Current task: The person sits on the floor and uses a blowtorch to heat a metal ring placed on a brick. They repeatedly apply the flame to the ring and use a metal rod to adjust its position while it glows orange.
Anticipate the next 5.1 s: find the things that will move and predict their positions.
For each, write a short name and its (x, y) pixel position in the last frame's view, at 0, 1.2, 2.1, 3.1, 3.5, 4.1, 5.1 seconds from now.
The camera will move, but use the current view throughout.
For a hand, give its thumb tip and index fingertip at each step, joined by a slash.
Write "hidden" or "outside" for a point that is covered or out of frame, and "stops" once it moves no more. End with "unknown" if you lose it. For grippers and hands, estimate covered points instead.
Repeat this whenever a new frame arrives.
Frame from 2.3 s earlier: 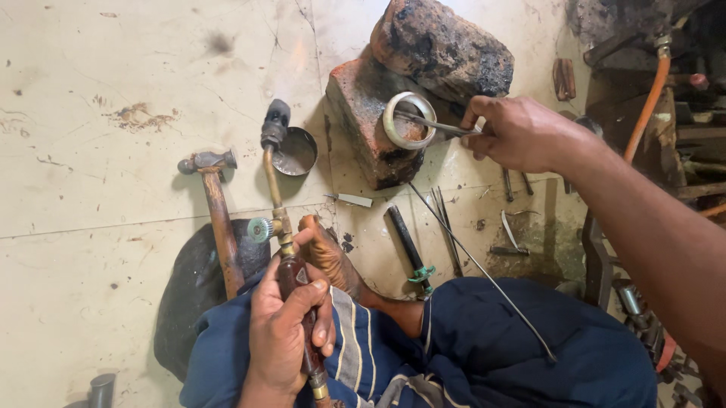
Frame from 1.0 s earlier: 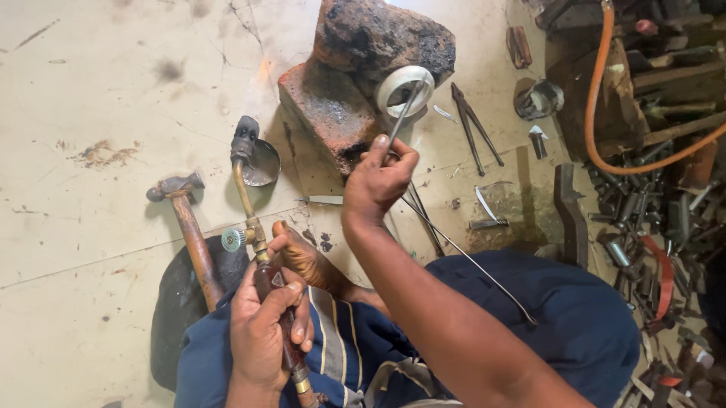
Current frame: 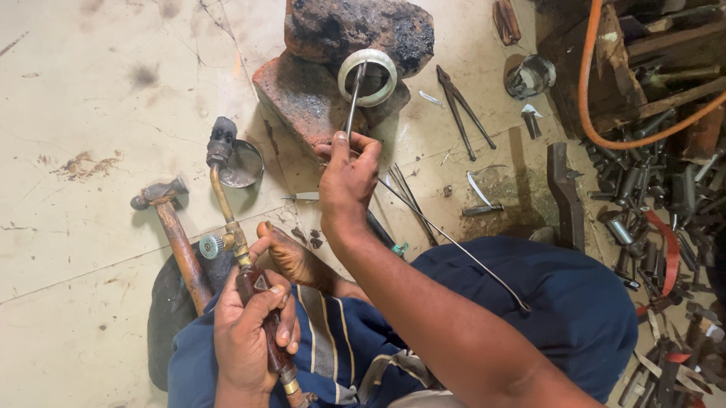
brass blowtorch with brown handle: (244, 261) (250, 255) (250, 260) (264, 263) (251, 258) (231, 263) (238, 259)
silver metal ring: (368, 77) (390, 90) (368, 74) stops
dark iron tongs: (352, 113) (404, 134) (349, 116) (451, 164) (438, 172) stops
steel tweezers: (413, 205) (413, 205) (413, 205) (413, 205) (413, 205) (454, 154) (335, 184)
left hand: (275, 291)/(267, 240) (281, 286)/(271, 239) (280, 292)/(271, 241) (299, 288)/(305, 274) (286, 289)/(276, 239) (263, 291)/(256, 239) (255, 293)/(261, 232)
right hand: (341, 135)/(343, 141) (412, 143)/(412, 144) (342, 138)/(345, 142) (478, 187)/(488, 174) (437, 210)/(444, 193) (486, 169)/(484, 156) (360, 191)/(358, 183)

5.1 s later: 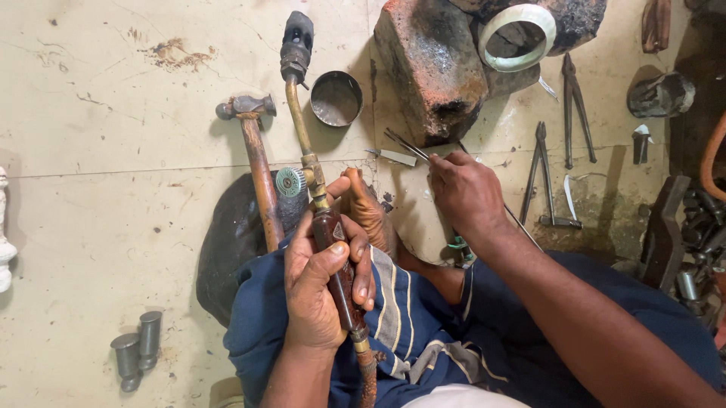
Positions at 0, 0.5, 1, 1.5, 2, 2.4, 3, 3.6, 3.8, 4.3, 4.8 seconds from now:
brass blowtorch with brown handle: (321, 204) (323, 204) (329, 202) (330, 200) (313, 206) (319, 206) (320, 206) (327, 203) (358, 209) (433, 186) (419, 176)
steel tweezers: (419, 153) (416, 150) (399, 126) (375, 107) (539, 93) (530, 82) (529, 82) (553, 143) (525, 182) (520, 189) (513, 197)
left hand: (339, 245)/(344, 182) (340, 248)/(346, 183) (346, 247)/(352, 183) (347, 246)/(353, 185) (330, 251)/(337, 189) (334, 253)/(341, 189) (335, 253)/(343, 189) (352, 244)/(352, 189) (387, 241)/(386, 197) (434, 232)/(433, 209) (416, 224)/(413, 218)
right hand: (431, 168)/(430, 158) (432, 168)/(428, 156) (424, 144)/(418, 139) (405, 121)/(393, 113) (550, 118)/(550, 102) (549, 102)/(541, 89) (548, 98)/(538, 88) (567, 164)/(569, 164) (542, 194)/(531, 188) (447, 161)/(448, 125) (419, 153)/(423, 122)

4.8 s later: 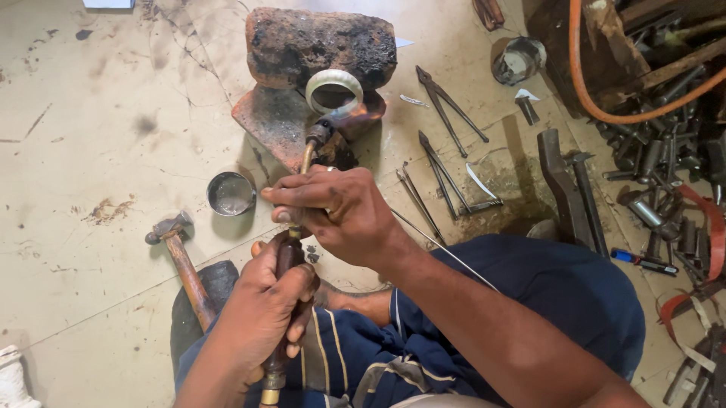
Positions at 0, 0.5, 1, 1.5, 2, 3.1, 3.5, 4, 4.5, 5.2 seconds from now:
long thin metal rod: (442, 247) (442, 247) (442, 247) (442, 247) (442, 247) (529, 137) (499, 94) (469, 82) (469, 77) (437, 91)
left hand: (309, 270)/(313, 264) (303, 267)/(300, 267) (305, 270)/(303, 274) (303, 274)/(300, 274) (306, 278)/(309, 235) (311, 268)/(306, 271) stops
right hand: (283, 216)/(268, 195) (269, 216)/(256, 193) (281, 221)/(266, 191) (276, 221)/(264, 189) (424, 236)/(423, 205) (638, 162)/(636, 147) (650, 143)/(634, 121) (610, 88)/(598, 84) (600, 77)/(597, 76) (556, 87)/(551, 87)

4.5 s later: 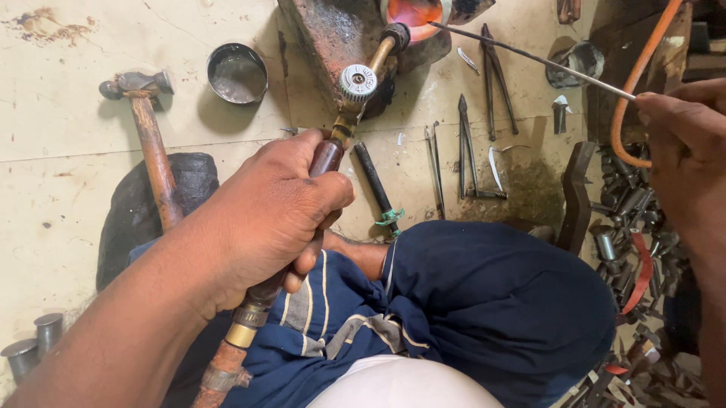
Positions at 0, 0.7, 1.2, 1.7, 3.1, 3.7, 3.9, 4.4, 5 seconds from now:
long thin metal rod: (540, 60) (517, 58) (520, 51) (514, 54) (512, 52) hidden hidden hidden hidden
right hand: (657, 112)/(652, 110) (629, 104)/(622, 102) (643, 105)/(627, 96) (629, 98)/(620, 91) (631, 97)/(619, 89) unknown

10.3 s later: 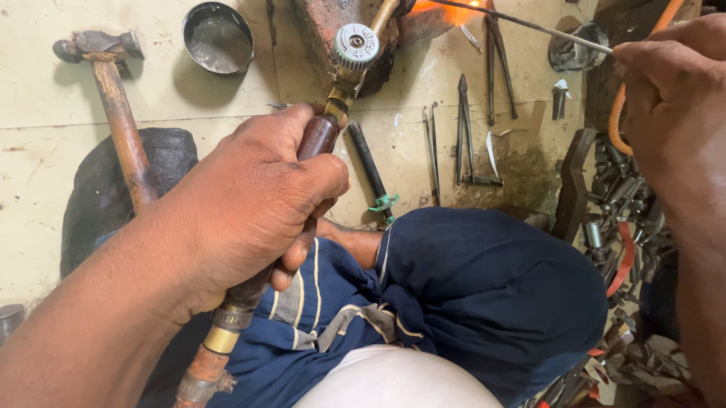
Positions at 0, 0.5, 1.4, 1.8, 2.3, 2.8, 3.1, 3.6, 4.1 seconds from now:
brass blowtorch with brown handle: (334, 111) (325, 114) (289, 108) (210, 119) (210, 221) (453, 261) (440, 229) (448, 206) (79, 135)
long thin metal rod: (524, 23) (523, 23) (535, 22) (560, 34) (435, 168) (467, 245) (467, 245) (467, 245) (441, 179)
left hand: (336, 181)/(326, 181) (333, 184)/(325, 181) (295, 189)/(299, 187) (226, 212)/(236, 137) (259, 303)/(254, 203) (412, 320)/(416, 249) (424, 288)/(416, 218) (425, 254)/(422, 179) (137, 187)/(100, 163)
right hand: (649, 81)/(636, 68) (654, 77)/(637, 67) (652, 69)/(637, 61) (670, 106)/(665, 102) (464, 247)/(461, 215) (444, 271)/(462, 238) (459, 242)/(486, 200) (462, 172)/(500, 197) (441, 214)/(456, 210)

